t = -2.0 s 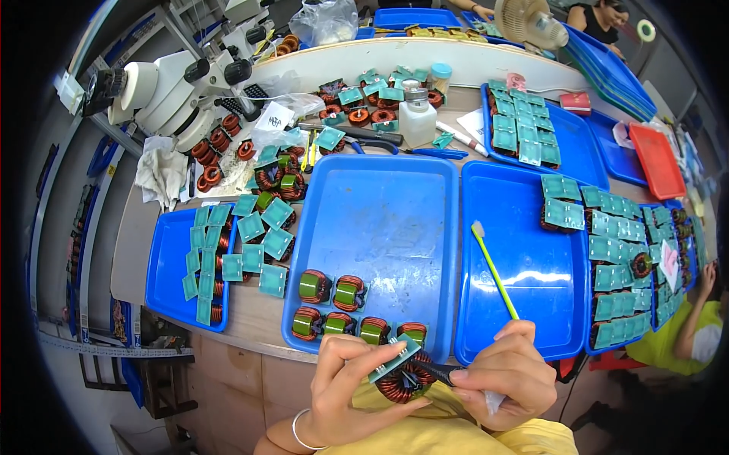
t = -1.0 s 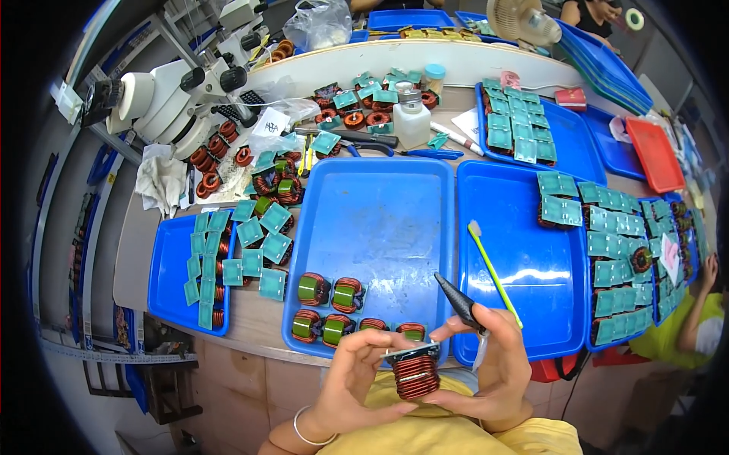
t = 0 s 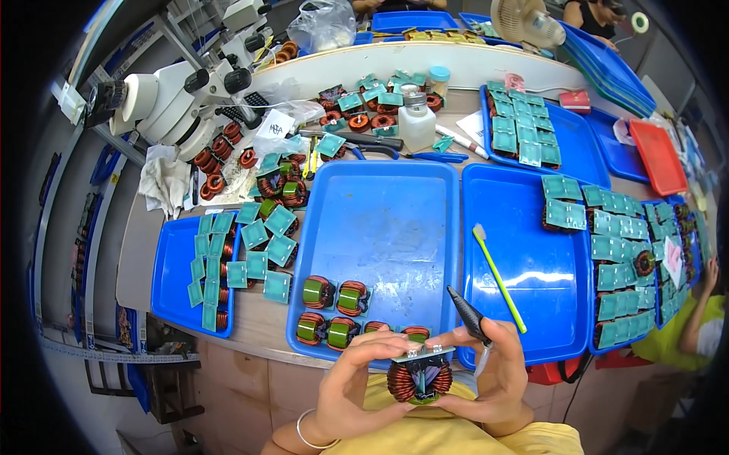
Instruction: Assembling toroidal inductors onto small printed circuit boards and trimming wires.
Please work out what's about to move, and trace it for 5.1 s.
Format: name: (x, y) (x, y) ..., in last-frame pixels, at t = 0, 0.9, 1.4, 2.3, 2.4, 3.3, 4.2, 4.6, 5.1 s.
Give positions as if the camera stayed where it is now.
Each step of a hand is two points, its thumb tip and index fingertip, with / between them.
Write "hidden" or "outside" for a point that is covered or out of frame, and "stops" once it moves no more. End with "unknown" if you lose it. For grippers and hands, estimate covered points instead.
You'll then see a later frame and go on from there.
copper toroidal inductor on green board: (419, 375) (427, 379) (428, 383) (417, 373) (421, 371) (425, 377) (398, 295) (389, 299) (386, 302)
black pointed hand tool: (468, 316) (485, 328) (484, 313) (461, 300) (475, 298) (480, 318) (509, 229) (506, 241) (503, 247)
left hand: (413, 406)/(397, 349) (422, 408)/(407, 352) (425, 420)/(409, 350) (429, 406)/(383, 345) (428, 407)/(385, 339) (424, 407)/(410, 342) (396, 321)/(397, 275) (388, 317)/(395, 282) (288, 306)/(283, 268)
right hand: (425, 403)/(474, 319) (425, 413)/(493, 334) (421, 417)/(497, 316) (435, 399)/(472, 296) (433, 397)/(486, 299) (421, 411)/(489, 323) (458, 311)/(513, 230) (473, 313)/(516, 241) (475, 315)/(514, 246)

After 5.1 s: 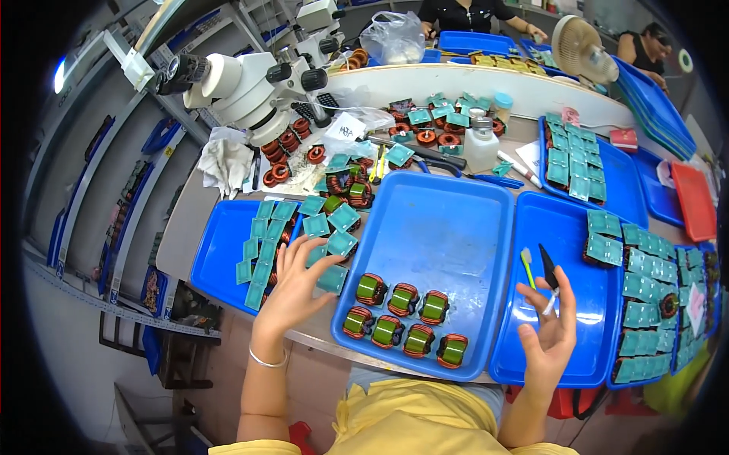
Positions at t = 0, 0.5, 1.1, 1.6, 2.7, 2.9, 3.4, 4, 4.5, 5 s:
copper toroidal inductor on green board: (331, 279) (302, 287) (451, 366) (473, 363) (483, 381) (478, 385) (466, 393) (461, 386) (454, 376) (449, 379)
black pointed hand tool: (549, 270) (519, 285) (504, 311) (530, 311) (547, 323) (542, 323) (523, 331) (510, 321) (501, 385) (479, 389)
left hand: (338, 298)/(342, 261) (320, 313)/(305, 272) (415, 360)/(447, 332) (465, 400)/(458, 335) (464, 417)/(467, 336) (459, 429)/(469, 342) (458, 431)/(470, 355) (461, 428)/(468, 349) (460, 412)/(452, 343) (463, 409)/(449, 351)
right hand: (516, 329)/(558, 270) (489, 343)/(529, 284) (449, 394)/(511, 318) (468, 395)/(537, 313) (469, 414)/(551, 329) (467, 419)/(547, 329) (456, 422)/(530, 336) (454, 426)/(523, 322) (485, 405)/(516, 377) (474, 403)/(489, 392)

